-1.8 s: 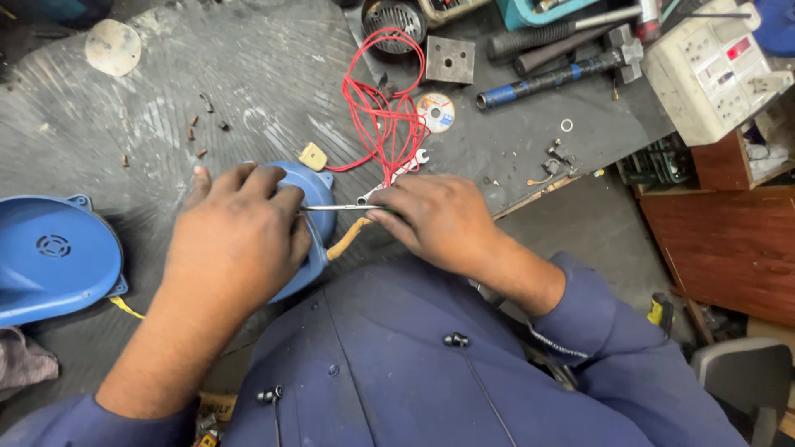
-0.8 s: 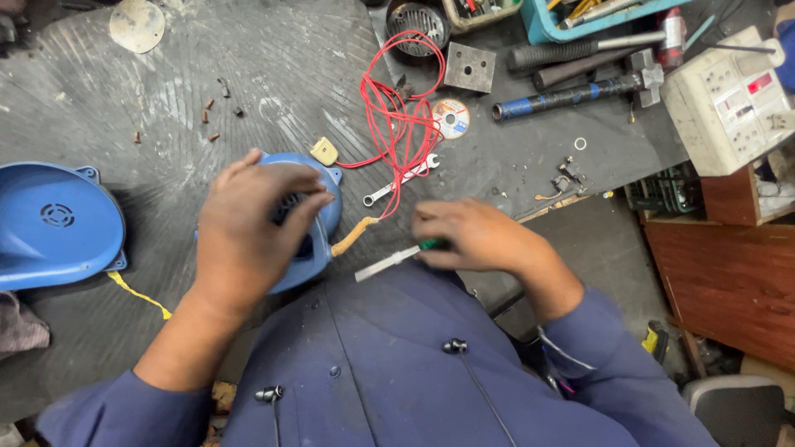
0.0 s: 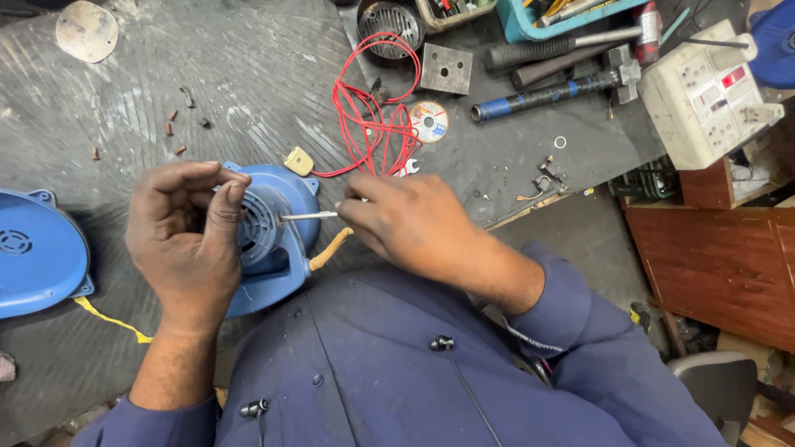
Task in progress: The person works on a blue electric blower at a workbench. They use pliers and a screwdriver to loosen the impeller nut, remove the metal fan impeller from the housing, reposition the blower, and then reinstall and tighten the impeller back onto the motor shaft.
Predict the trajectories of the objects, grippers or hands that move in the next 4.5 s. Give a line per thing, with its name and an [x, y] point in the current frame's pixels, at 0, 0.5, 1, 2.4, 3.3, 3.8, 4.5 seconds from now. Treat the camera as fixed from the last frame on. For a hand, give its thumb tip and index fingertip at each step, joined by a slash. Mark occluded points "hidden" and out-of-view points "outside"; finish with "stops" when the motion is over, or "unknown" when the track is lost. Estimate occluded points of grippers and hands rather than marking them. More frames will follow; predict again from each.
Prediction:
blue blower body with metal impeller: [258, 238] [258, 238] [258, 238] [258, 238] [258, 238] [314, 188] [282, 249]
green-handled screwdriver: [333, 215] [340, 226] [324, 247] [356, 194] [175, 275] [125, 339] [208, 333]
red power cord with cream plug: [373, 118] [373, 118] [373, 118] [373, 118] [373, 118] [425, 133] [457, 159]
left hand: [234, 184]/[208, 177] [231, 170]/[213, 166] [233, 170]/[225, 163] [285, 228]/[271, 203] [219, 274]/[216, 228] [198, 325]/[136, 282] [247, 335]/[226, 289]
right hand: [351, 228]/[352, 214] [340, 237]/[342, 224] [327, 255]/[329, 244] [317, 220]/[314, 194] [239, 277]/[175, 174] [278, 208]/[260, 137] [335, 174]/[336, 160]

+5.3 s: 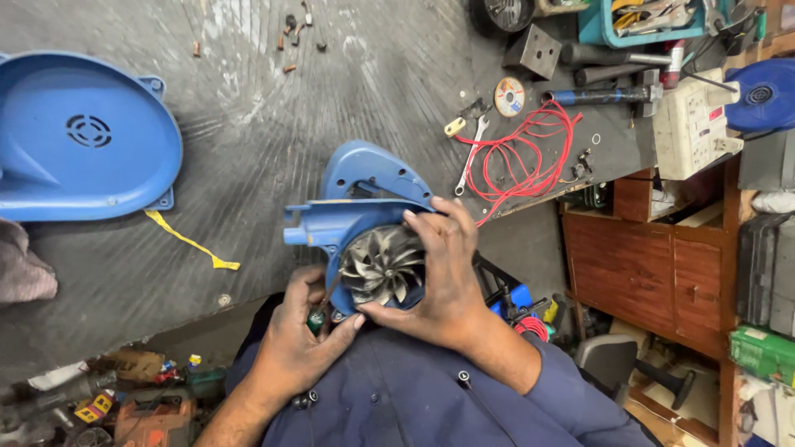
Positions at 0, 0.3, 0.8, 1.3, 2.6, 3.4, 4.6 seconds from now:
blue blower body with metal impeller: [375, 236] [378, 249] [363, 226] [362, 210] [338, 204] [356, 201] [365, 211]
green-handled screwdriver: [316, 315] [324, 326] [313, 298] [231, 239] hidden hidden [280, 207]
teal-handled long-nose pliers: hidden hidden hidden hidden hidden outside [485, 170]
left hand: [359, 320]/[330, 270] [366, 331]/[337, 276] [351, 300]/[323, 249] [267, 245]/[233, 214] [377, 220]/[310, 184] [365, 229]/[334, 160] [381, 252]/[367, 188]
right hand: [366, 302]/[404, 217] [380, 314]/[407, 243] [386, 298]/[416, 225] [445, 257]/[463, 223] [652, 14]/[661, 6] outside [513, 196]/[508, 163]

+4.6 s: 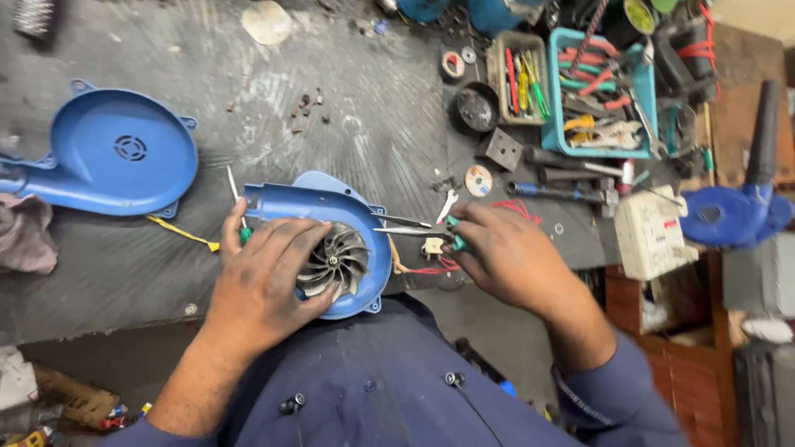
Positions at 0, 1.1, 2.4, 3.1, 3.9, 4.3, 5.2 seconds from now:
blue blower body with metal impeller: [323, 246] [340, 254] [343, 266] [341, 264] [339, 264] [334, 252] [332, 244]
green-handled screwdriver: [240, 214] [231, 183] stops
teal-handled long-nose pliers: [435, 231] [382, 195] [394, 209] [385, 214] [377, 215] [352, 201] [383, 200]
left hand: [332, 286]/[326, 225] [337, 302]/[322, 225] [340, 218]/[333, 218] [334, 221]/[314, 222] [333, 223]/[309, 224] [325, 209]/[301, 207] [301, 214]/[300, 211]
right hand: [457, 257]/[454, 228] [404, 199]/[406, 172] [412, 187]/[416, 173] [412, 184]/[422, 173] [395, 191]/[407, 179] [374, 181]/[383, 172] [411, 177]/[393, 165]

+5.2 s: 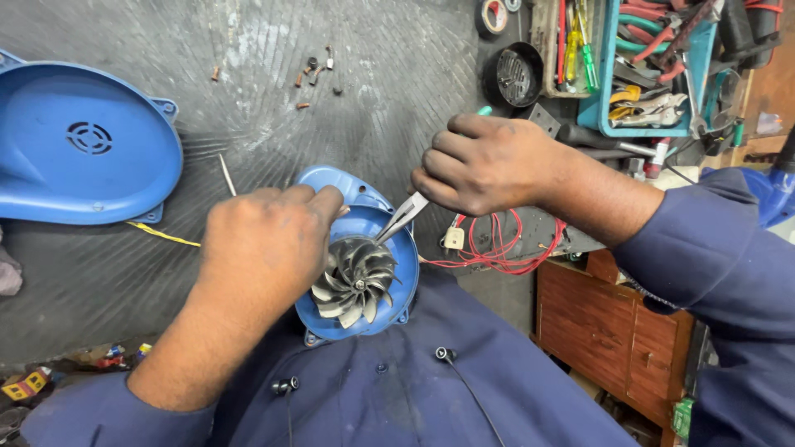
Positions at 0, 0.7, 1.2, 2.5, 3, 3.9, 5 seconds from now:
blue blower body with metal impeller: [355, 258] [350, 254] [350, 256] [346, 251] [342, 254] [324, 267] [322, 261]
teal-handled long-nose pliers: [414, 206] [406, 205] [405, 203] [406, 198] [399, 203] [279, 310] [220, 314]
left hand: [318, 223]/[317, 220] [312, 216]/[314, 211] [315, 221]/[315, 219] [325, 206]/[304, 212] [315, 208]/[293, 213] [323, 352]/[328, 278] [181, 363]/[196, 306]
right hand: [447, 179]/[428, 166] [441, 187]/[443, 180] [431, 176]/[422, 167] [439, 178]/[421, 169] [426, 194]/[414, 179] [373, 291]/[367, 236] [349, 322]/[317, 234]

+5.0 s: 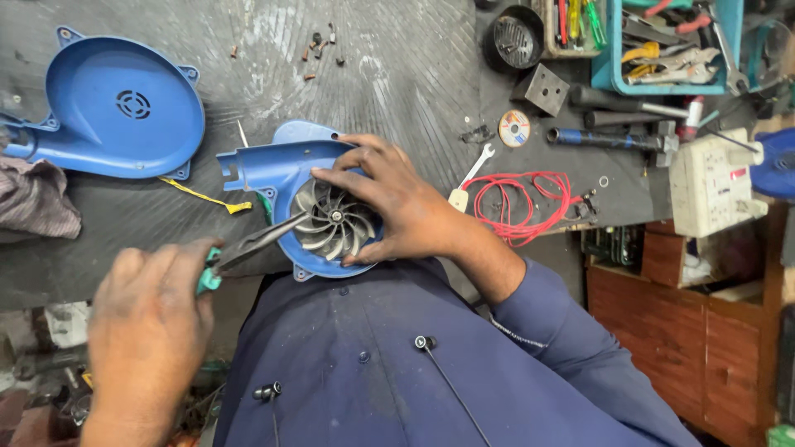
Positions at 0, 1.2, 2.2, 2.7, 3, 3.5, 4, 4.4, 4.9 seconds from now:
blue blower body with metal impeller: [320, 201] [321, 195] [326, 194] [325, 188] [325, 167] [320, 153] [313, 155] [315, 187] [320, 192]
teal-handled long-nose pliers: [234, 253] [255, 245] [210, 236] [239, 237] [203, 279] [282, 278] [273, 280] [283, 291] [304, 306]
left hand: [199, 295]/[212, 242] [206, 272]/[199, 267] [229, 254]/[193, 229] [250, 261]/[218, 229] [249, 290]/[251, 270] [298, 308]/[285, 283] [273, 325]/[239, 334] [259, 342]/[222, 354] [299, 346]/[269, 360]
right hand: [350, 266]/[313, 171] [353, 255]/[327, 171] [355, 254]/[332, 169] [353, 250]/[333, 159] [356, 230]/[335, 131] [351, 193]/[324, 111] [347, 197]/[314, 108] [341, 208]/[316, 149] [335, 208]/[322, 160]

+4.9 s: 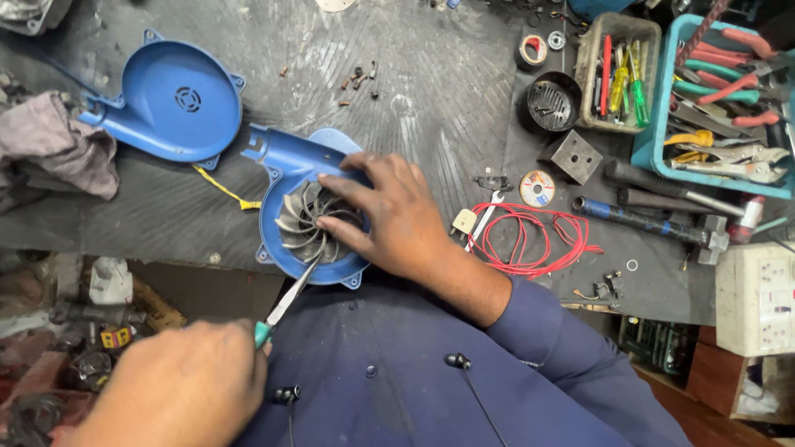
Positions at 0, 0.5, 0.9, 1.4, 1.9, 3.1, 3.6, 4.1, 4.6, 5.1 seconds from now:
blue blower body with metal impeller: [313, 207] [316, 209] [317, 207] [319, 205] [319, 204] [322, 211] [315, 206] [317, 205] [315, 205] [319, 185]
teal-handled long-nose pliers: [276, 315] [282, 311] [278, 330] [285, 319] [262, 329] [256, 355] [259, 338] [266, 335] [259, 317] [249, 265]
left hand: [257, 354]/[226, 360] [264, 348]/[239, 360] [285, 352]/[272, 336] [301, 335]/[283, 324] [287, 350]/[235, 364] [236, 407]/[200, 395] [242, 373]/[209, 380] [263, 360]/[240, 352] [247, 351]/[224, 294] [194, 283]/[190, 270]
right hand: [324, 226]/[322, 178] [324, 225]/[337, 183] [326, 227]/[337, 182] [331, 276]/[348, 176] [330, 269]/[331, 182] [335, 285]/[330, 209] [331, 280]/[318, 202] [331, 275]/[324, 196] [328, 267]/[325, 190] [330, 241]/[335, 173]

